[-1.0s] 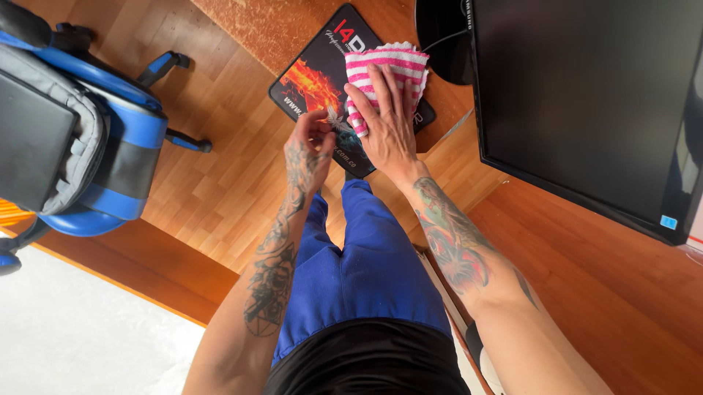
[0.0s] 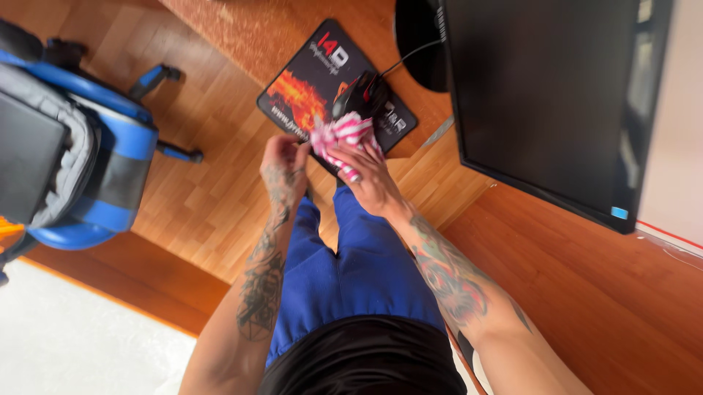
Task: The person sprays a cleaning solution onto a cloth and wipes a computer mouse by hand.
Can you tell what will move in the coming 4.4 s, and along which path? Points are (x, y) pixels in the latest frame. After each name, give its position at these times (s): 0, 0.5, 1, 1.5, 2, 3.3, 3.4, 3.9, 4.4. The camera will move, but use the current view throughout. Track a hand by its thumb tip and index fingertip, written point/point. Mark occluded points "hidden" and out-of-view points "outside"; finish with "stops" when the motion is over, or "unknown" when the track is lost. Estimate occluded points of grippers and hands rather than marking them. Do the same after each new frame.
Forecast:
pink and white striped cloth: (345, 143) (392, 178) (428, 111) (399, 136) (345, 156) outside outside outside outside
black wired computer mouse: (361, 97) (361, 97) (365, 102) (360, 112) hidden (328, 19) stops
black mouse pad with flame print: (336, 101) (343, 90) (347, 68) stops
left hand: (306, 144)/(297, 140) (319, 136)/(312, 138) (360, 146)/(334, 96) (363, 146)/(344, 108) (328, 154)/(310, 102) outside outside outside outside
right hand: (341, 170)/(335, 147) (389, 160)/(394, 129) (425, 138)/(429, 111) (388, 160)/(379, 137) (365, 119)/(344, 126) outside outside outside outside

